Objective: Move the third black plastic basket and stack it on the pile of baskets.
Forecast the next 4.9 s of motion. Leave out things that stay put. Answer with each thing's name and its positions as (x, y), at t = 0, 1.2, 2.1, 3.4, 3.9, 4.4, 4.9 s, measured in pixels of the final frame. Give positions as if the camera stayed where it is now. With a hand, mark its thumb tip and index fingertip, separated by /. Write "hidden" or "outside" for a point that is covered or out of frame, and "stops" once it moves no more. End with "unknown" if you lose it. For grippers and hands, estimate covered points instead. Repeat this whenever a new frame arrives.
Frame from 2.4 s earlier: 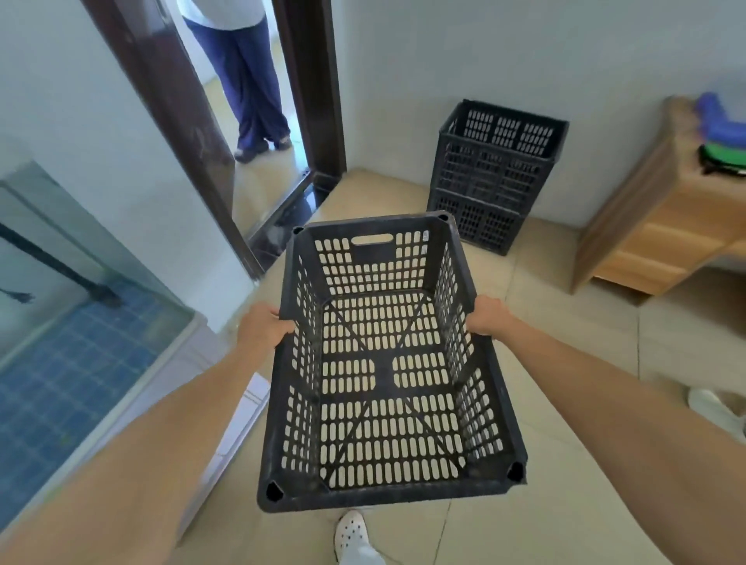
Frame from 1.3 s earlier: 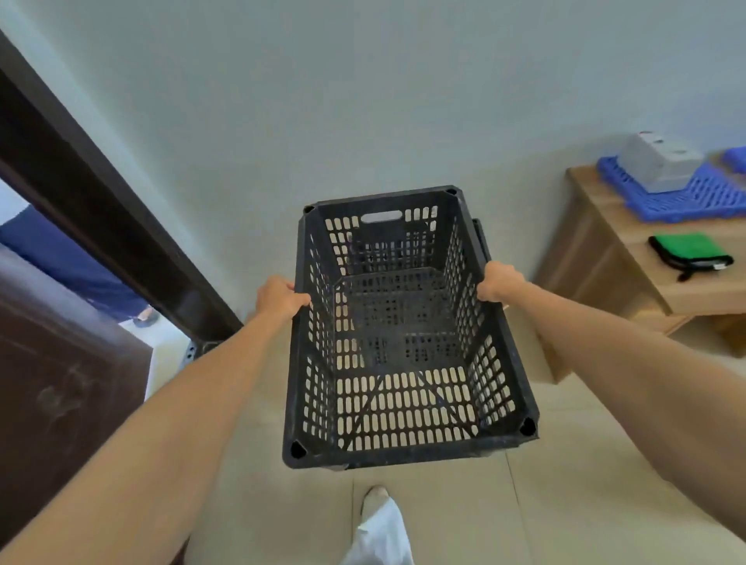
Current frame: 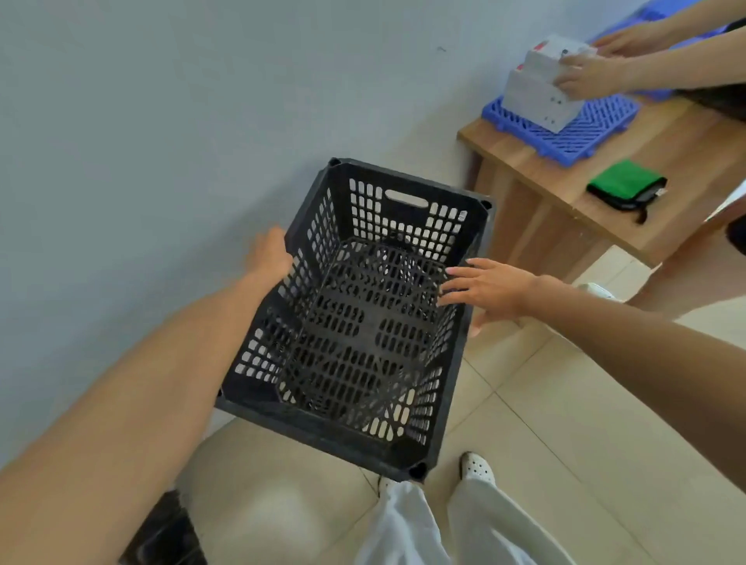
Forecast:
black plastic basket: (364, 315) (386, 303) (366, 296) (369, 294) (363, 289) (357, 285) (354, 284)
left hand: (276, 253)/(283, 245) (441, 368)/(414, 353) (294, 404)/(308, 375) (321, 394)/(310, 380) (317, 386)/(304, 373) (266, 352)/(256, 337) (223, 319)/(196, 310)
right hand: (465, 331)/(438, 299) (436, 331)/(433, 308) (397, 352)/(388, 325) (400, 330)/(380, 318) (392, 324)/(376, 313) (342, 351)/(333, 333) (236, 313)/(186, 303)

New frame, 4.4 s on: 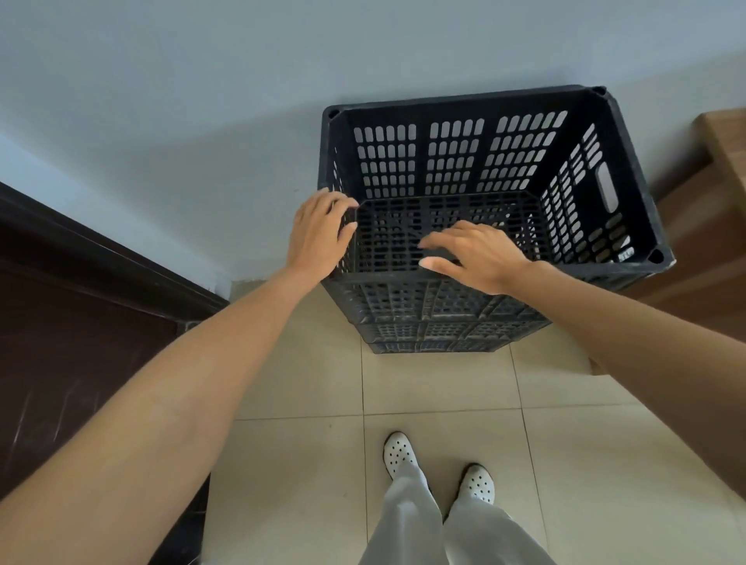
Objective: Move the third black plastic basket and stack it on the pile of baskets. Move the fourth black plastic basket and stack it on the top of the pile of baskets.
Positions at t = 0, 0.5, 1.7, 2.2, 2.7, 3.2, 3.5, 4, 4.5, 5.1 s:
black plastic basket: (472, 212) (466, 215) (449, 216) (446, 217) (474, 202) (481, 206) (473, 199) stops
left hand: (353, 221)/(352, 203) (332, 174)/(315, 153) (439, 139)/(445, 96) (430, 150)/(448, 100) (636, 155)/(657, 133) (639, 167)/(646, 165) (639, 184)/(650, 174) (715, 295)/(728, 291) outside outside
right hand: (423, 259)/(422, 242) (347, 174)/(312, 137) (459, 118)/(466, 101) (473, 127)/(468, 89) (606, 194)/(630, 171) (620, 219)/(630, 186) (620, 222)/(643, 194) (685, 357)/(701, 358) outside outside

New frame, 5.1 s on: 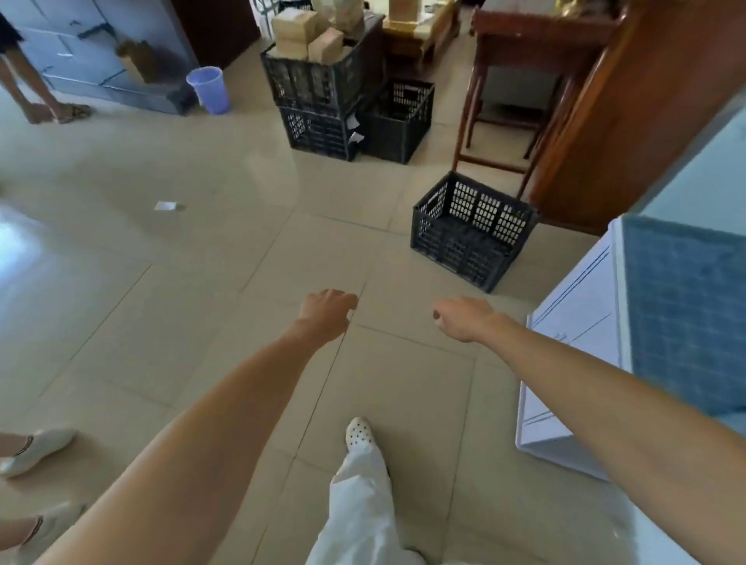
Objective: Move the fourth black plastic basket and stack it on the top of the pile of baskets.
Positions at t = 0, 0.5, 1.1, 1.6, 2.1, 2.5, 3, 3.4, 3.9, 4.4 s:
black plastic basket: (472, 231) (472, 231) (472, 231) (472, 231) (469, 231) (465, 212) (419, 182) (353, 180) (304, 225) (309, 364)
left hand: (341, 314)/(356, 304) (411, 173)/(422, 174) (466, 166)/(461, 170) (464, 217)/(451, 227) (460, 229)/(442, 241) (445, 203)/(430, 212) (391, 159)/(374, 167) (323, 163)/(296, 172) (290, 224)/(266, 243) (321, 423)/(315, 473)
right hand: (439, 319)/(437, 317) (488, 197)/(488, 202) (518, 167)/(516, 173) (504, 192)/(503, 187) (498, 200)/(501, 196) (492, 177)/(496, 175) (455, 137)/(458, 142) (380, 127)/(383, 132) (292, 153)/(291, 160) (218, 291)/(226, 280)

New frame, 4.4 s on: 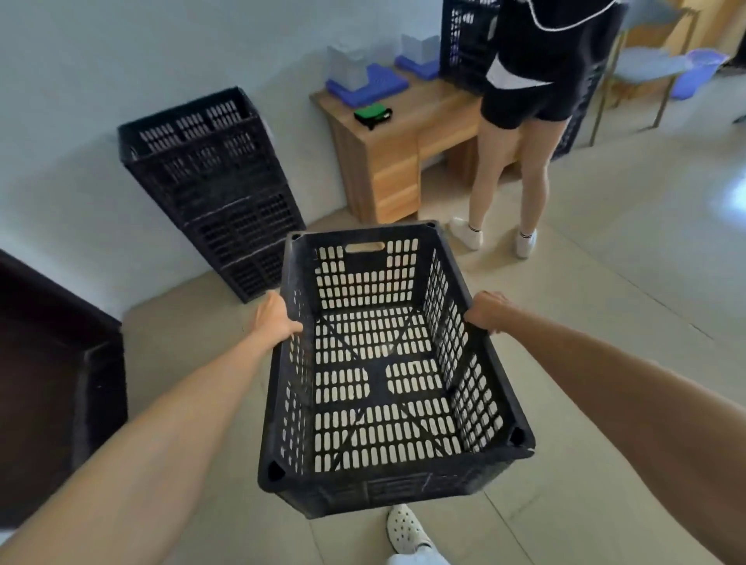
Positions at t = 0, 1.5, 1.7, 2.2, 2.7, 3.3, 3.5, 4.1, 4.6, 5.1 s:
black plastic basket: (379, 367) (132, 105) (137, 99) (140, 94) (141, 94) (153, 87) (144, 80) (145, 64) stops
left hand: (302, 329)/(279, 308) (43, 46)/(23, 29) (60, 43)/(43, 26) (92, 42)/(83, 28) (107, 37)/(103, 27) (136, 28)/(139, 11) (133, 26)/(140, 16) (108, 37)/(106, 50) (101, 38)/(97, 46) (101, 42)/(94, 52)
right hand: (472, 313)/(479, 322) (172, 37)/(183, 47) (175, 42)/(183, 48) (143, 24)/(154, 20) (124, 33)/(155, 33) (118, 40)/(142, 31) (118, 41)/(143, 35) (127, 33)/(154, 40) (122, 34)/(152, 43) (121, 36)/(150, 45)

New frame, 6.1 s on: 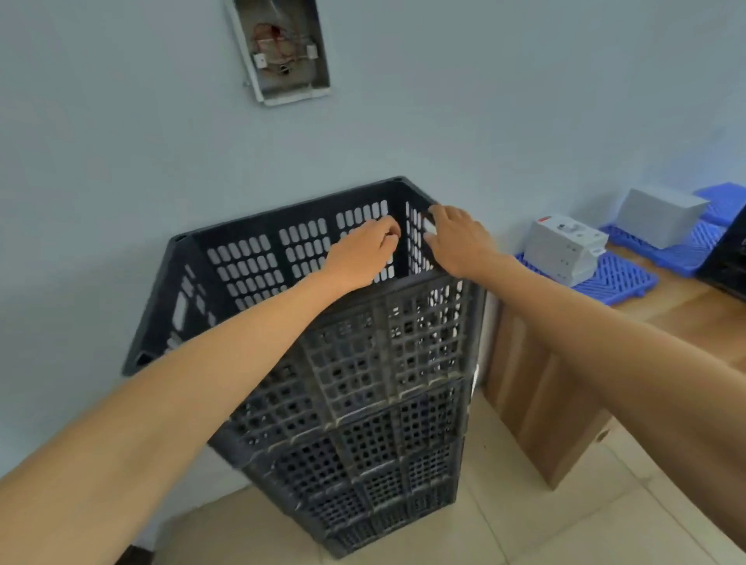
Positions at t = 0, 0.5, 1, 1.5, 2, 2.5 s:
black plastic basket: (326, 315) (340, 295) (342, 305) (334, 310) (339, 313) (330, 307)
left hand: (394, 231)/(397, 231) (428, 203)/(429, 192) (346, 206)/(344, 187) (255, 235)/(251, 211) (255, 256)/(249, 210) (183, 262)/(157, 229)
right hand: (428, 231)/(435, 213) (435, 238)/(444, 198) (385, 211)/(375, 170) (282, 227)/(270, 203) (281, 247)/(269, 207) (196, 269)/(160, 241)

